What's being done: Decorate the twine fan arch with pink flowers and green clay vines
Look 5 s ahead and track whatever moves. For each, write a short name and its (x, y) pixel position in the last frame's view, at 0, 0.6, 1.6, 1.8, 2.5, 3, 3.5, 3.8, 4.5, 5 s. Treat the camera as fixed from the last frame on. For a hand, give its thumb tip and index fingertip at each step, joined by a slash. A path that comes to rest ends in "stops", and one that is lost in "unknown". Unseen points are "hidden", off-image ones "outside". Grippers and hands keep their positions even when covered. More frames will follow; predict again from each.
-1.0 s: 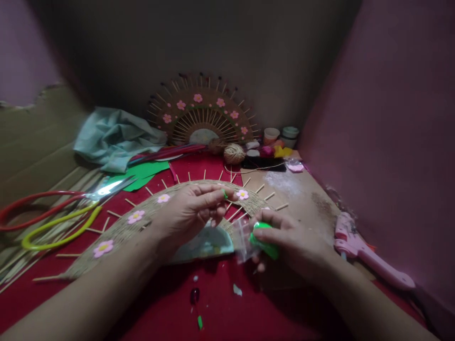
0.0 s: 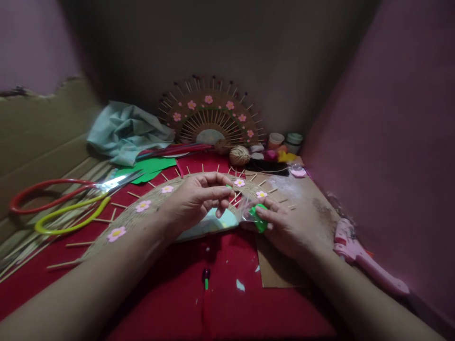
green clay lump in clear plastic bag: (257, 215) (291, 206) (298, 196) (304, 186) (286, 186) stops
small green clay piece: (230, 188) hidden hidden (247, 219) (256, 225) (262, 229) (296, 233) hidden hidden hidden
left hand: (235, 191)/(232, 188) (240, 196)/(239, 198) (248, 209)/(248, 217) (253, 221)/(258, 223) (260, 226)/(252, 243) (263, 224)/(257, 245) (260, 226)/(257, 238) (262, 228)/(254, 240) (262, 227)/(252, 242) (263, 228)/(251, 242)
right hand: (255, 209)/(254, 205) (293, 198)/(292, 196) (297, 194)/(301, 186) (301, 183)/(305, 176) (282, 204)/(276, 198) (272, 238)/(262, 225) (288, 233)/(294, 238) (281, 242)/(270, 235) (279, 283)/(278, 249) (277, 294)/(278, 251)

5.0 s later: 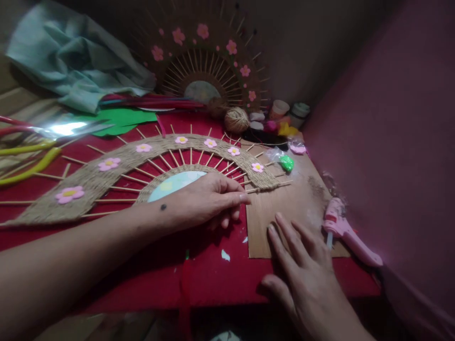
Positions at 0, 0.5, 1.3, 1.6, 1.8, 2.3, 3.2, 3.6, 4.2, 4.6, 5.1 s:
small green clay piece: hidden hidden (269, 222) (274, 214) (281, 215) (277, 218) (271, 222) (274, 219) (280, 214) (277, 213) (273, 211)
left hand: (257, 199)/(241, 213) (257, 209)/(248, 224) (265, 232)/(278, 201) (263, 230)/(279, 193) (275, 249)/(287, 201) (283, 282)/(290, 217) (284, 253)/(288, 197) (280, 247)/(280, 194) (282, 258)/(287, 201) (280, 276)/(292, 211) (274, 262)/(282, 204)
right hand: (262, 263)/(268, 224) (253, 267)/(263, 222) (252, 271)/(280, 218) (254, 255)/(293, 204) (263, 254)/(295, 205) (251, 260)/(274, 216) (250, 271)/(271, 221) (247, 251)/(264, 207) (267, 253)/(289, 206) (256, 263)/(277, 216) (261, 255)/(288, 211)

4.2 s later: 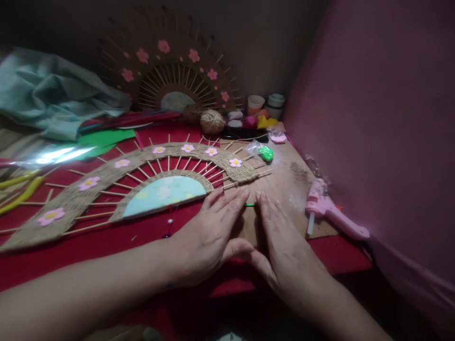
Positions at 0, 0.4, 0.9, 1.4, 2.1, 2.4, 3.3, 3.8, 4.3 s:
small green clay piece: (250, 205) (248, 204) (244, 203) (245, 207) (246, 212) (246, 211) (250, 208) (244, 213) (246, 204)
left hand: (253, 246)/(254, 190) (254, 265)/(256, 198) (250, 252)/(249, 194) (249, 248)/(250, 191) (244, 238)/(242, 193) (247, 245)/(244, 194) (248, 241)/(249, 190) (243, 236)/(245, 189) (243, 234)/(247, 189)
right hand: (243, 245)/(259, 195) (234, 257)/(251, 207) (239, 248)/(255, 200) (230, 247)/(243, 204) (247, 244)/(264, 197) (245, 247)/(262, 199) (242, 246)/(261, 200) stops

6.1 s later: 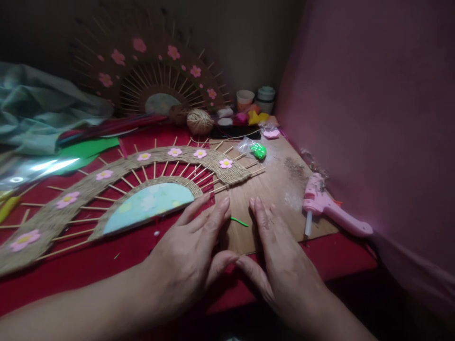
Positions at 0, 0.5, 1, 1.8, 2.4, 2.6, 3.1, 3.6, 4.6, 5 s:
small green clay piece: (238, 222) (234, 222) (224, 216) (215, 210) (223, 158) (221, 161) (217, 167) hidden hidden (205, 158)
left hand: (235, 252)/(231, 202) (220, 231)/(224, 192) (197, 213)/(214, 202) (191, 206)/(208, 198) (177, 168)/(190, 172) (182, 150)/(192, 152) (187, 153)/(192, 157) (188, 155)/(198, 156) (222, 160)/(221, 168) (207, 157)/(207, 164)
right hand: (241, 254)/(255, 205) (240, 254)/(254, 207) (243, 236)/(236, 212) (232, 208)/(230, 218) (232, 164)/(238, 166) (231, 163)/(233, 163) (228, 169)/(225, 162) (223, 166)/(220, 158) (216, 165)/(219, 153) (213, 163)/(212, 151)

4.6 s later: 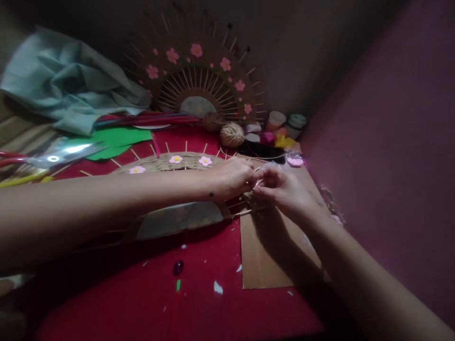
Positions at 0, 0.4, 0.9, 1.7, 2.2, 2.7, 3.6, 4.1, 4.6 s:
left hand: (255, 185)/(252, 190) (240, 177)/(238, 183) (237, 170)/(234, 174) (235, 171)/(230, 175) (236, 170)/(231, 174) (238, 174)/(232, 176) (236, 172)/(231, 173) (231, 170)/(231, 171) (231, 171)/(229, 174)
right hand: (254, 191)/(258, 180) (248, 186)/(250, 175) (241, 181)/(242, 173) (250, 184)/(244, 186) (254, 184)/(247, 187) (249, 184)/(246, 190) (249, 184)/(246, 192) (253, 183)/(248, 188) (260, 185)/(253, 187)

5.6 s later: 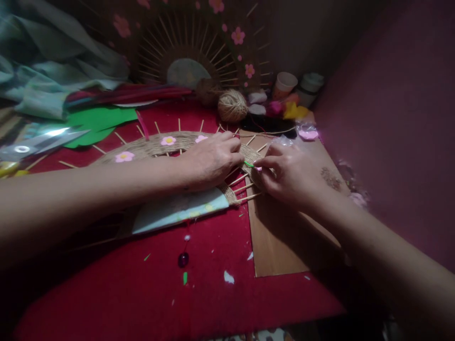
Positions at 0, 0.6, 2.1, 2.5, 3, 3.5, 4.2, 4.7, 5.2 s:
left hand: (240, 164)/(237, 166) (239, 163)/(238, 163) (242, 170)/(246, 166) (246, 177)/(250, 168) (242, 164)/(249, 164) (238, 163)/(242, 161) (234, 160)/(239, 157) (232, 160)/(235, 160) (231, 160)/(235, 160)
right hand: (262, 168)/(255, 171) (260, 169)/(255, 171) (273, 170)/(261, 166) (303, 168)/(285, 162) (305, 170)/(289, 165) stops

